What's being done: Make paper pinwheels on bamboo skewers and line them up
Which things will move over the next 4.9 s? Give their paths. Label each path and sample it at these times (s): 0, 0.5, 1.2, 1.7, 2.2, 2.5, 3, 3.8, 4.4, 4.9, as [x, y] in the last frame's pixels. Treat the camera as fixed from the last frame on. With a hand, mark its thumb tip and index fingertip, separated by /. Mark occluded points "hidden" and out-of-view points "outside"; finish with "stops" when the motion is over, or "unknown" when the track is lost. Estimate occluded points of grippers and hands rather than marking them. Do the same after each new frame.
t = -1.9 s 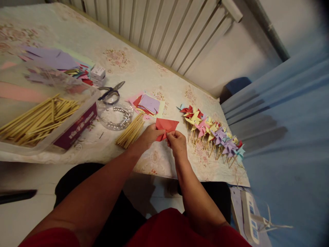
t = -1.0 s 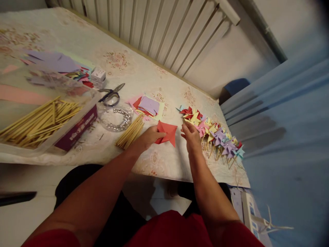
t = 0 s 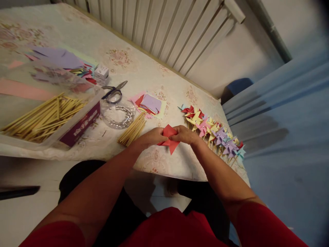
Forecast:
red paper pinwheel: [170, 138] [169, 130] [166, 130] stops
left hand: [169, 141]/[169, 140] [171, 128]/[171, 129] [169, 129]/[168, 129] [169, 128]/[168, 128] [168, 129]/[168, 129] [168, 130]/[166, 131] unknown
right hand: [171, 138]/[173, 140] [170, 128]/[170, 128] [167, 129]/[166, 128] [173, 133]/[175, 130] [171, 138]/[166, 135] [168, 137]/[166, 136] [168, 133]/[168, 135] stops

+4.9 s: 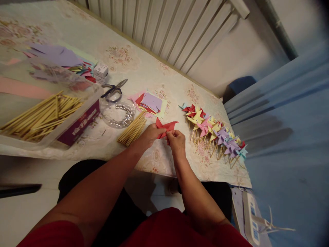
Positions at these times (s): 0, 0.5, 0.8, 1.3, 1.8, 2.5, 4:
red paper pinwheel: [166, 128] [168, 130] [169, 132] [169, 134] [170, 134] [170, 135] [166, 132]
right hand: [167, 131]/[168, 135] [179, 128]/[176, 130] [170, 133]/[170, 133] [169, 135]/[170, 132] [170, 134]/[171, 133] [177, 133]/[172, 131] [167, 130]/[170, 133]

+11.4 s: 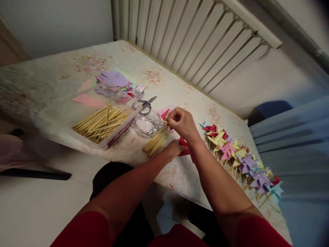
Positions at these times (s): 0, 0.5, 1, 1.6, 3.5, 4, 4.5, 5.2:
small silver pin: [166, 121] [201, 169] [194, 168] hidden [188, 148] [187, 148] [187, 148] hidden
right hand: [171, 120]/[170, 121] [197, 167]/[196, 170] [195, 168]/[193, 169] [195, 168]/[192, 169] [190, 148]/[189, 149] [190, 148]/[188, 151] [190, 148]/[188, 151] [189, 149]/[191, 152]

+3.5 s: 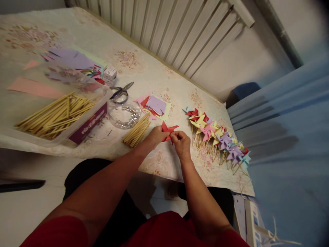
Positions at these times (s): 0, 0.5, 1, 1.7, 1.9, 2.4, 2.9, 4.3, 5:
red paper pinwheel: [169, 132] [169, 133] [169, 132] [169, 134] [170, 134] [170, 136] [171, 137] [195, 164] [195, 162]
right hand: [172, 134]/[171, 136] [172, 135]/[171, 137] [171, 135]/[171, 137] [170, 135]/[173, 138] [170, 136]/[173, 138] [170, 137]/[173, 139] [171, 138]/[173, 141] [197, 163]/[197, 164] [197, 161]/[197, 162]

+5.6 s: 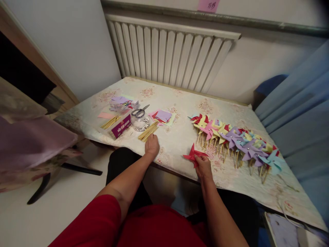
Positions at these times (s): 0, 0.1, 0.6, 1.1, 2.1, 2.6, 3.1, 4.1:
left hand: [154, 140]/[156, 139] [154, 140]/[156, 139] [154, 140]/[156, 139] [154, 139]/[156, 138] [156, 141]/[158, 141] [157, 141]/[157, 141] [158, 142]/[159, 142] [172, 128]/[173, 127]

